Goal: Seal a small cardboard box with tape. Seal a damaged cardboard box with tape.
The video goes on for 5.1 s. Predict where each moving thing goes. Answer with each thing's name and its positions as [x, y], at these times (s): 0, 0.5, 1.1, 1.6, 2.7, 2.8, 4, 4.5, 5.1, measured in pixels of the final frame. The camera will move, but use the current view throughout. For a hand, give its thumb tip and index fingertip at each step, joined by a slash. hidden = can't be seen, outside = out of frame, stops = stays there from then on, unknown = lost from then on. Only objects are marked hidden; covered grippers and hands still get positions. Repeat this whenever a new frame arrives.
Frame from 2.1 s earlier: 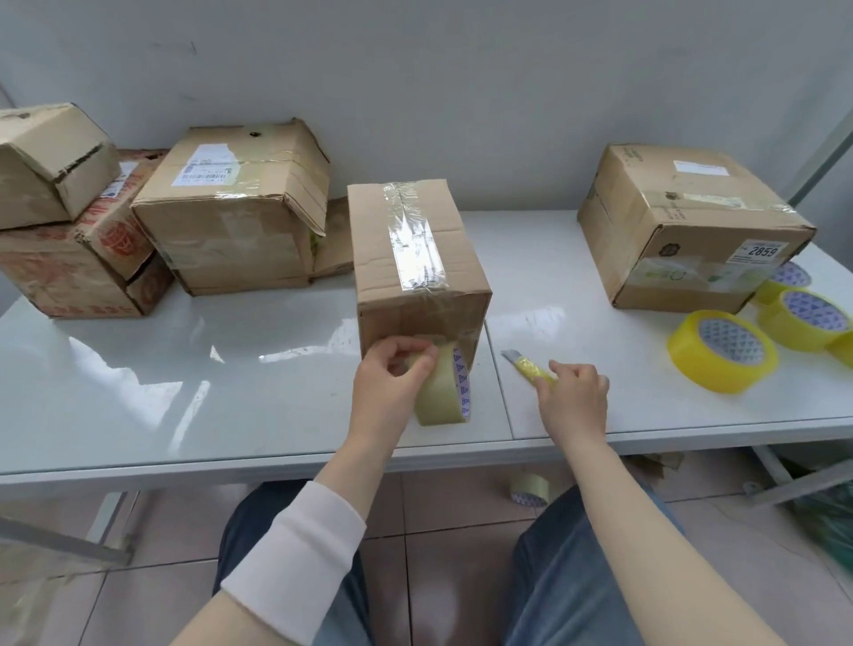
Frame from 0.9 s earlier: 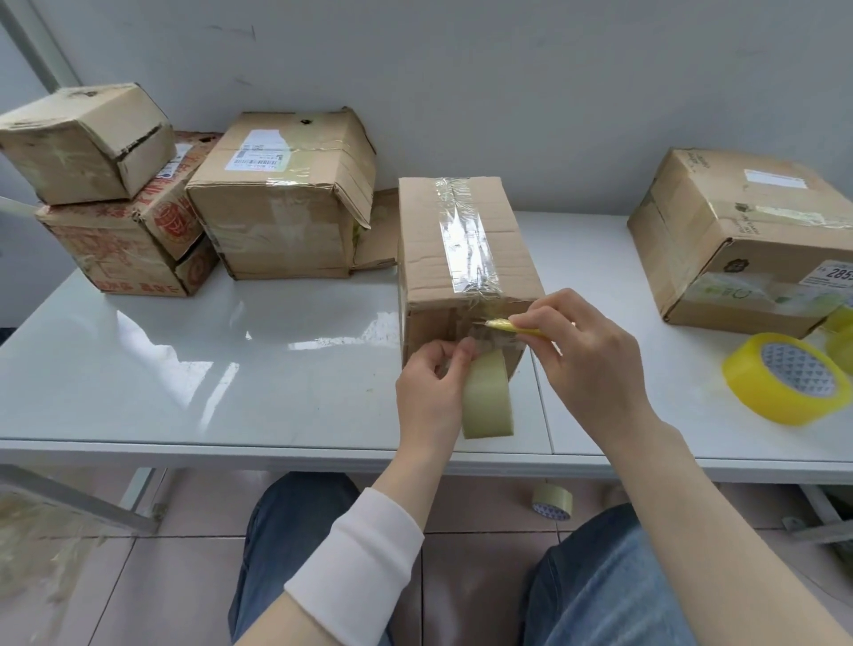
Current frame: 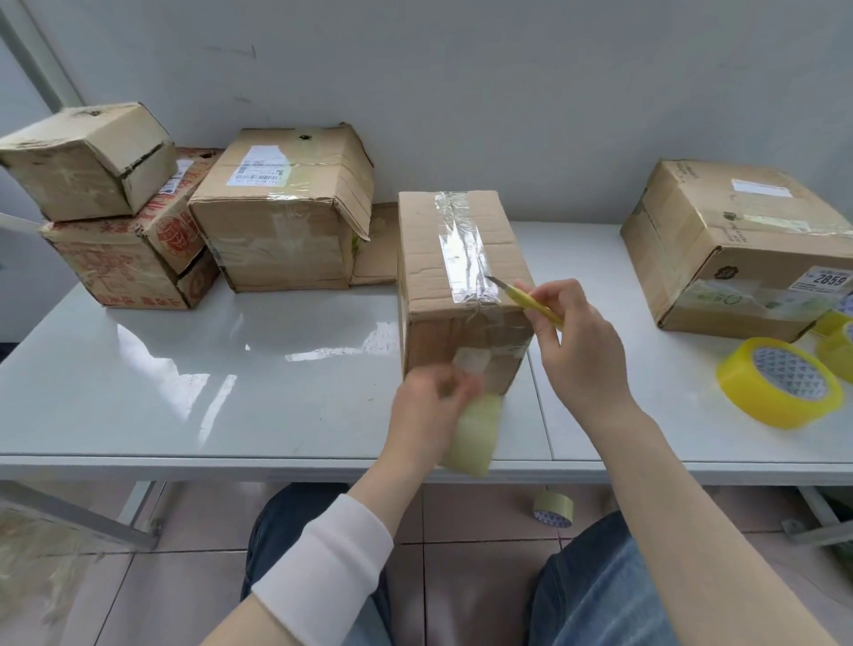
small plain cardboard box: [467, 284] [467, 284] [467, 284] [467, 284] [462, 295] [466, 293] [573, 240] [583, 231] [582, 231]
clear pale tape roll: [473, 432] [508, 435] [611, 417] [615, 368] [617, 379] stops
yellow utility knife: [529, 302] [541, 353] [649, 347] [644, 356] [657, 388] stops
left hand: [479, 375]/[477, 394] [513, 374]/[522, 391] [619, 385]/[625, 357] [630, 394]/[627, 355] [405, 324]/[423, 344] [397, 318]/[413, 337] [536, 227]/[547, 209] [552, 219]/[539, 213] [344, 181]/[354, 164]
right hand: [526, 303]/[535, 293] [553, 340]/[529, 343] [650, 348]/[654, 347] [651, 358]/[645, 364] [517, 294]/[513, 296] [529, 295]/[521, 295] [642, 237]/[621, 250] [642, 230]/[626, 255] [429, 239]/[458, 196]

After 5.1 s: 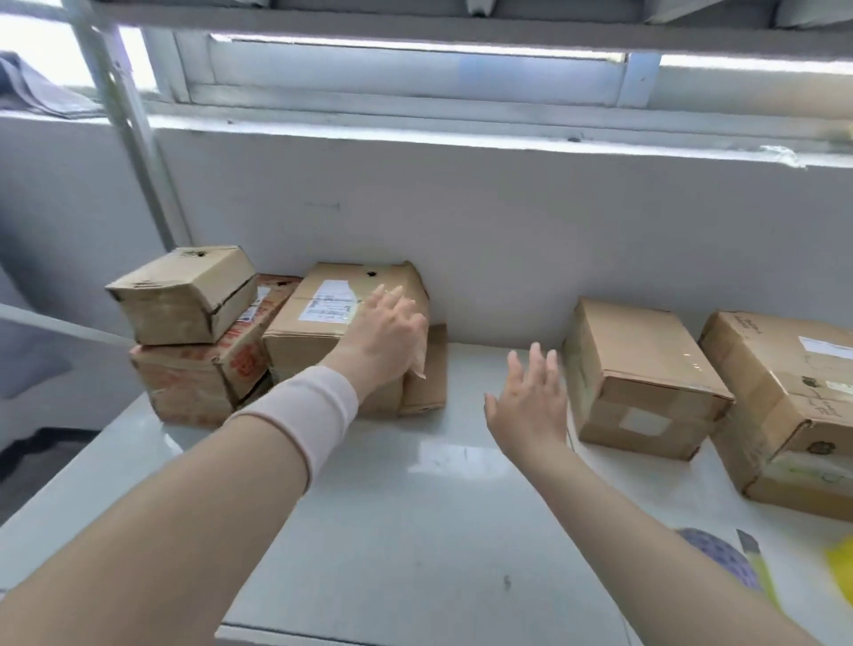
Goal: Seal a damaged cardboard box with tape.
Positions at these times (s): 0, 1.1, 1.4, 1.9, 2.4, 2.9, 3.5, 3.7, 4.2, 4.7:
damaged cardboard box with shipping label: [340, 333] [374, 361] [420, 414] [443, 456] [446, 454] [444, 461] [466, 507] [474, 513] stops
left hand: [410, 327]/[419, 309] [319, 352]/[308, 349] [354, 428]/[349, 406] [365, 457]/[370, 428] [374, 478]/[371, 427] [363, 469]/[378, 433] [365, 493]/[365, 498] [384, 408]/[370, 393] [490, 382]/[464, 373] [488, 389]/[464, 371]
right hand: [488, 386]/[518, 345] [416, 354]/[412, 361] [481, 433]/[471, 429] [532, 483]/[547, 457] [548, 487]/[539, 466] [516, 500]/[513, 485] [529, 499]/[532, 472] [538, 438]/[576, 410] [503, 388]/[542, 375] [496, 406]/[538, 373]

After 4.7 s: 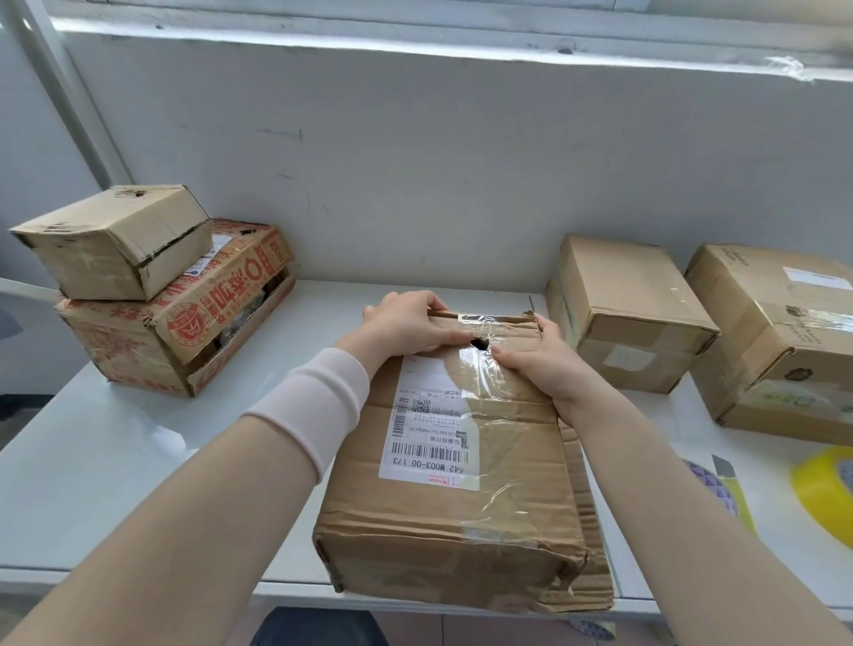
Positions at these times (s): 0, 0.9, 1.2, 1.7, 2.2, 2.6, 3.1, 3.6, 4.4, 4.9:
clear pale tape roll: [713, 490] [713, 490] [713, 490] [707, 508] [726, 507] [709, 501] [712, 489] [728, 466] [599, 380] [545, 362]
yellow utility knife: [736, 494] [736, 494] [736, 494] [736, 494] [744, 472] [742, 452] [745, 439] [791, 431] [655, 338] [590, 333]
left hand: [474, 331]/[447, 314] [482, 319]/[444, 324] [511, 326]/[505, 304] [737, 525]/[703, 486] [761, 501]/[726, 467] [736, 465]/[706, 431] [738, 459]/[719, 432] [771, 433]/[745, 413] [627, 351]/[613, 358] [563, 333]/[546, 344]
right hand: [483, 348]/[525, 313] [492, 358]/[530, 323] [635, 384]/[651, 354] [752, 511]/[754, 477] [761, 484]/[750, 477] [759, 460]/[755, 456] [760, 445]/[765, 441] [791, 431]/[798, 426] [654, 330]/[660, 328] [580, 336]/[582, 329]

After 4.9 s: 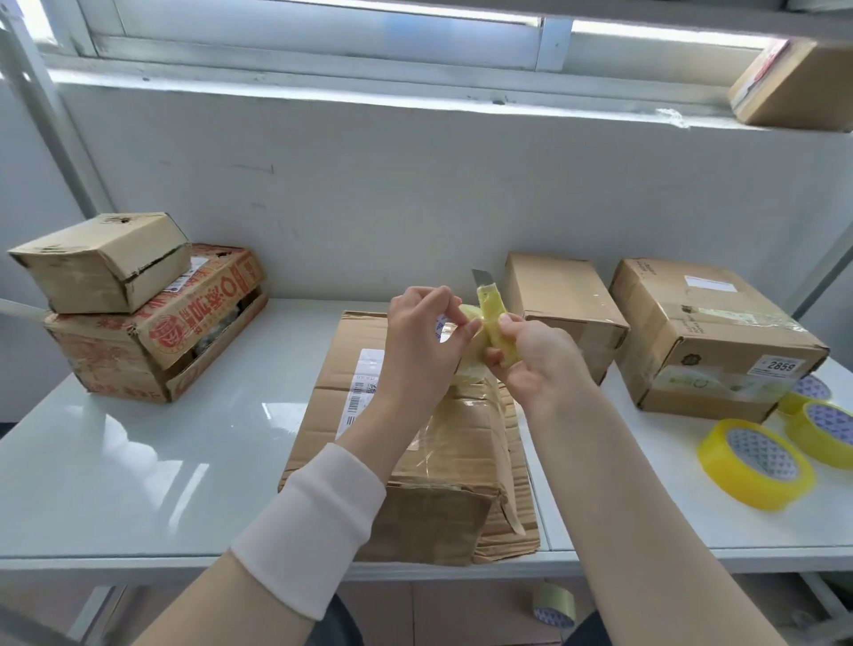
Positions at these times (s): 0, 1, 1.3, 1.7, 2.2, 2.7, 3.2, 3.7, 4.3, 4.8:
clear pale tape roll: [467, 344] [511, 336] [511, 343] [465, 382] [419, 362] [445, 342] [427, 355] [429, 367] [426, 364] [418, 357]
yellow utility knife: [494, 317] [557, 455] stops
left hand: [478, 320]/[462, 327] [488, 287]/[472, 301] [492, 287]/[474, 293] [447, 284]/[424, 289] [435, 280]/[430, 280] [457, 262]/[453, 256] [443, 252]/[441, 250] [442, 289]/[438, 291] [443, 314]/[435, 314] [433, 289]/[434, 297]
right hand: [497, 325]/[495, 318] [568, 354]/[550, 357] [502, 356]/[510, 383] [473, 351]/[479, 392] [406, 385]/[411, 375] [436, 340]/[444, 357] [445, 343]/[423, 361] [430, 336]/[411, 363] [428, 327]/[417, 351] [423, 323]/[417, 347]

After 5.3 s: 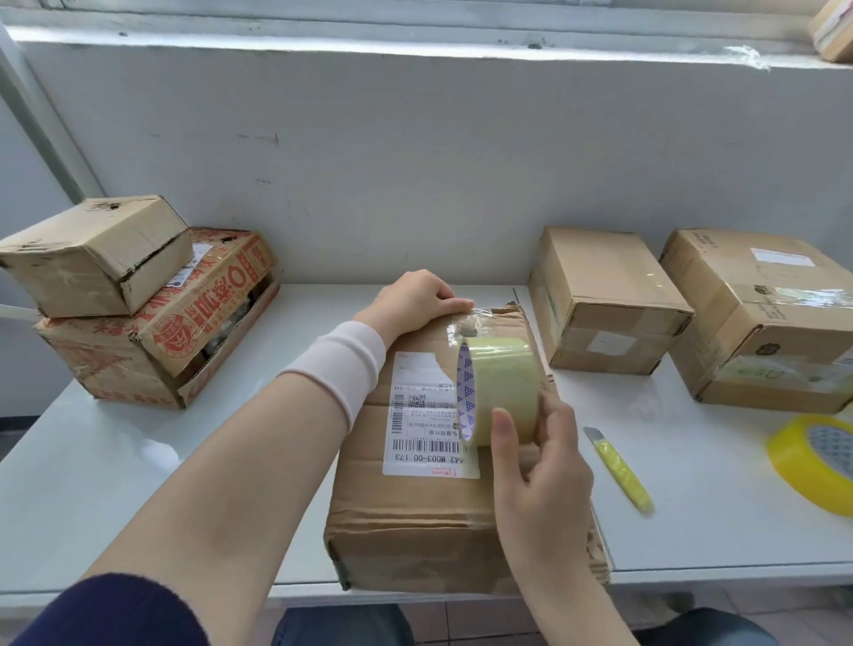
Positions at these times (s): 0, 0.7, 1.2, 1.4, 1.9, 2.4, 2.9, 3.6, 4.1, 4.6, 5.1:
damaged cardboard box with shipping label: [446, 450] [453, 426] [447, 425] [443, 426] [443, 425] [450, 423] [456, 428] [455, 427] [420, 383] [424, 392] [422, 392]
clear pale tape roll: [498, 392] [501, 367] [528, 393] [550, 422] [589, 488] [614, 543] [581, 546] [580, 547] [500, 492] [491, 535] [488, 520]
left hand: [472, 302]/[450, 322] [425, 283]/[410, 298] [423, 280]/[407, 301] [423, 281]/[404, 302] [425, 277]/[407, 305] [432, 285]/[418, 298] [473, 343]/[460, 298] [538, 431]/[541, 372] [478, 386]/[482, 339] [475, 377]/[470, 354] [465, 446]/[460, 445]
right hand: [490, 419]/[508, 400] [522, 372]/[508, 380] [527, 396]/[514, 414] [558, 379]/[547, 408] [612, 452]/[576, 456] [599, 492]/[596, 508] [591, 522]/[563, 519] [598, 519]/[555, 502] [508, 487]/[486, 490] [488, 504]/[474, 518] [531, 502]/[517, 506]

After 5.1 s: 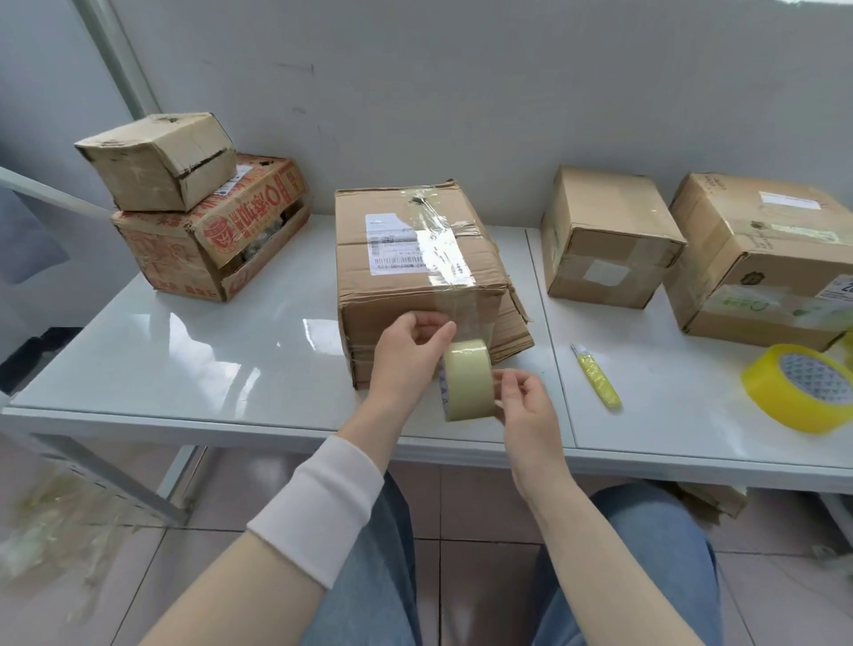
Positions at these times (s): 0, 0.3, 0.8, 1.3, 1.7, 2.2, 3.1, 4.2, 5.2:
clear pale tape roll: [467, 380] [467, 382] [465, 383] [464, 384] [472, 390] [468, 364] [447, 194] [449, 219] [450, 225]
yellow utility knife: [597, 377] [586, 363] [522, 298] [473, 306] [503, 312] [545, 376] [545, 376] [545, 376] hidden
left hand: [452, 320]/[448, 318] [449, 324]/[450, 318] [446, 319]/[452, 328] [444, 319]/[452, 336] [448, 329]/[452, 345] [463, 303]/[466, 303] [439, 120]/[429, 125] [423, 76]/[416, 90] [412, 190]/[393, 198]
right hand: [504, 371]/[491, 371] [588, 373]/[605, 371] [515, 306]/[516, 290] [488, 306]/[483, 298] [520, 315]/[515, 307] [554, 355]/[561, 340] [437, 183]/[434, 204] [450, 156]/[443, 220] [441, 172]/[433, 215]

